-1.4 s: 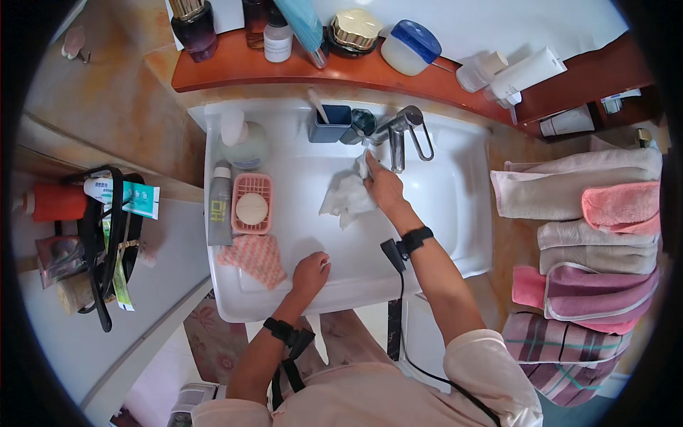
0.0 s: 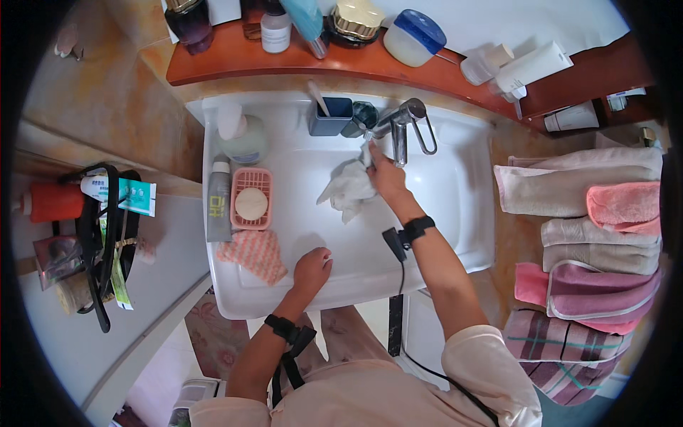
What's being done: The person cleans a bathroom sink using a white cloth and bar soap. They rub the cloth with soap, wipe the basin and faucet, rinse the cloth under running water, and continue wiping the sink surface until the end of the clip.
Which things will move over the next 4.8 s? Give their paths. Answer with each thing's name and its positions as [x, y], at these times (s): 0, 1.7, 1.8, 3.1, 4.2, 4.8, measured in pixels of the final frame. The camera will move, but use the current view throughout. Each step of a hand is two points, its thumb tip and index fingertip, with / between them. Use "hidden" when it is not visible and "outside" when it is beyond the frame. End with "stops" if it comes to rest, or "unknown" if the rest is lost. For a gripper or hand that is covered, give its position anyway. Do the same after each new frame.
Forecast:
white cloth: [349, 189] [356, 189] [356, 188] [353, 208] [336, 232] [345, 235]
left hand: [330, 262]/[328, 255] [330, 261]/[328, 255] [330, 261]/[328, 255] [332, 199]/[336, 200] [326, 223]/[323, 215] [339, 248]/[341, 229]
right hand: [373, 168]/[372, 140] [380, 166]/[389, 142] [379, 166]/[387, 141] [368, 218]/[369, 205] [359, 246]/[357, 228] [376, 230]/[371, 211]

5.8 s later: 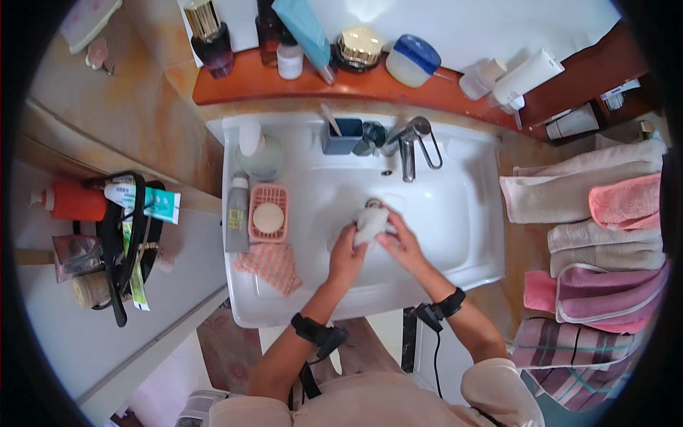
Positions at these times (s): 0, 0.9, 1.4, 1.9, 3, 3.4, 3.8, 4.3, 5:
white cloth: [370, 223] [363, 220] [358, 223] [360, 218] [355, 217] [355, 214] [357, 215] [355, 220] [355, 229]
left hand: [365, 242]/[356, 224] [351, 280]/[347, 267] [351, 281]/[348, 269] [351, 281]/[349, 268] [350, 282]/[349, 270] [351, 282]/[348, 270] [351, 282]/[349, 270] [351, 282]/[350, 272] [350, 265]/[336, 246]
right hand: [378, 234]/[384, 210] [382, 183]/[379, 190] [378, 184]/[379, 191] [380, 180]/[377, 186] [378, 178]/[369, 183] [378, 177]/[365, 179] [382, 179]/[377, 184] [379, 182]/[376, 188] [355, 213]/[353, 212]

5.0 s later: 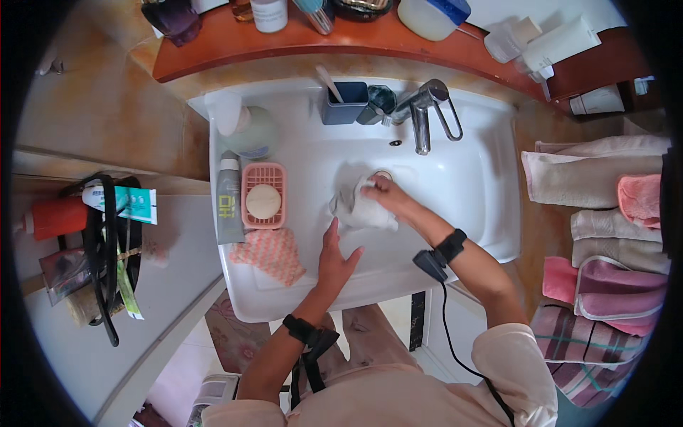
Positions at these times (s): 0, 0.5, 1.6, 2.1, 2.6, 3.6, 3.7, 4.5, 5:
white cloth: [362, 208] [346, 213] [359, 217] [360, 219] [360, 217] [362, 217] [362, 217] [375, 210] [359, 183]
left hand: [357, 246]/[341, 226] [317, 240]/[309, 230] [353, 265]/[347, 247] [353, 264]/[351, 250] [353, 264]/[351, 251] [353, 264]/[350, 250] [353, 264]/[350, 250] [366, 237]/[367, 215] [358, 226]/[362, 204]
right hand: [361, 189]/[359, 187] [318, 227]/[304, 212] [377, 205]/[379, 201] [385, 206]/[385, 203] [383, 204]/[376, 194] [393, 183]/[390, 179] [394, 183]/[391, 179] [405, 182]/[405, 180] [361, 162]/[364, 161]

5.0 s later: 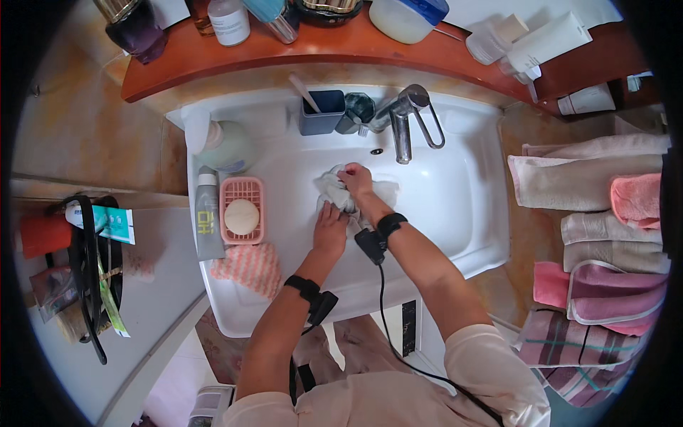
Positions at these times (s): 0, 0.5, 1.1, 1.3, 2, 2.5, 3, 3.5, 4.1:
white cloth: [341, 193] [345, 193] [349, 194] [348, 193] [345, 224] [338, 223] stops
round cream bar soap: [241, 216] [241, 216] [241, 216] [241, 216] [241, 216] [240, 216] [242, 214] [361, 186] [400, 176]
left hand: [342, 236]/[346, 214] [339, 239]/[345, 218] [338, 241]/[343, 220] [337, 243]/[344, 220] [334, 266]/[339, 255] [341, 265]/[345, 247] [344, 270]/[346, 251] [331, 237]/[329, 223] [402, 179]/[393, 162]
right hand: [344, 171]/[347, 169] [364, 168]/[365, 167] [368, 163]/[371, 163] [369, 165]/[373, 165] [342, 222]/[342, 222] [259, 225]/[243, 203] [246, 218]/[238, 203] [354, 184]/[352, 183] [392, 177]/[392, 176]

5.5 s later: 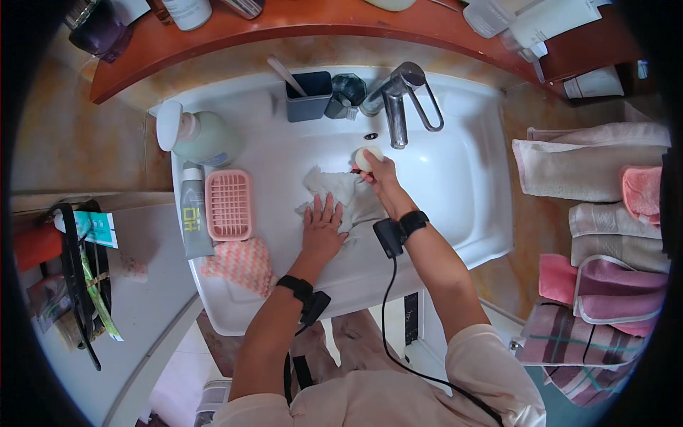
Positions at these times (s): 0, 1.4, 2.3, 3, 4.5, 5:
white cloth: [344, 197] [344, 196] [324, 197] stops
left hand: [345, 235]/[339, 205] [347, 235]/[341, 204] [362, 190]/[351, 173] [369, 157]/[373, 157] [365, 156]/[361, 152] [362, 156]/[358, 154]

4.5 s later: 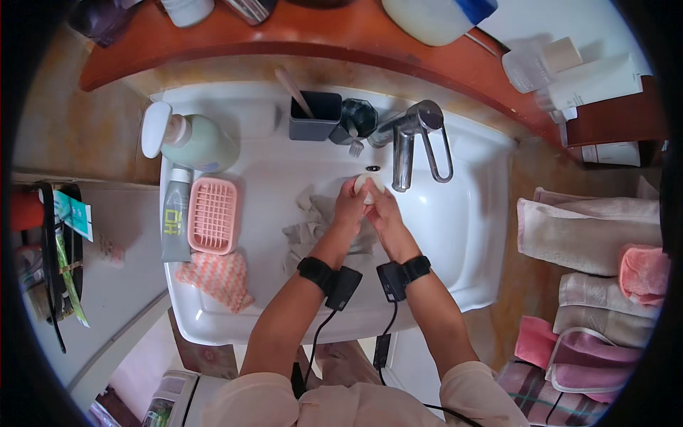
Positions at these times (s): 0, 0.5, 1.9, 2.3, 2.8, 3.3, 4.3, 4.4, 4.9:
white cloth: [313, 226] [313, 226] [313, 226] [313, 226] [338, 232] [319, 226] [342, 208] [347, 207] [339, 208]
round cream bar soap: [368, 188] [365, 186] [332, 196] [209, 222] [213, 228] stops
left hand: [364, 185]/[360, 180] [361, 185]/[357, 182] [314, 220]/[308, 210] [310, 237]/[310, 227] [325, 244]/[321, 232] [354, 234]/[345, 207] [344, 226]/[343, 210] [337, 229]/[337, 214] [331, 237]/[334, 222]
right hand: [367, 179]/[363, 180] [364, 181]/[362, 180] [326, 205]/[326, 186] [220, 240]/[196, 223] [370, 215]/[374, 209] [370, 202]/[371, 207] [369, 191]/[371, 197] [379, 185]/[379, 189] [368, 175]/[369, 183]

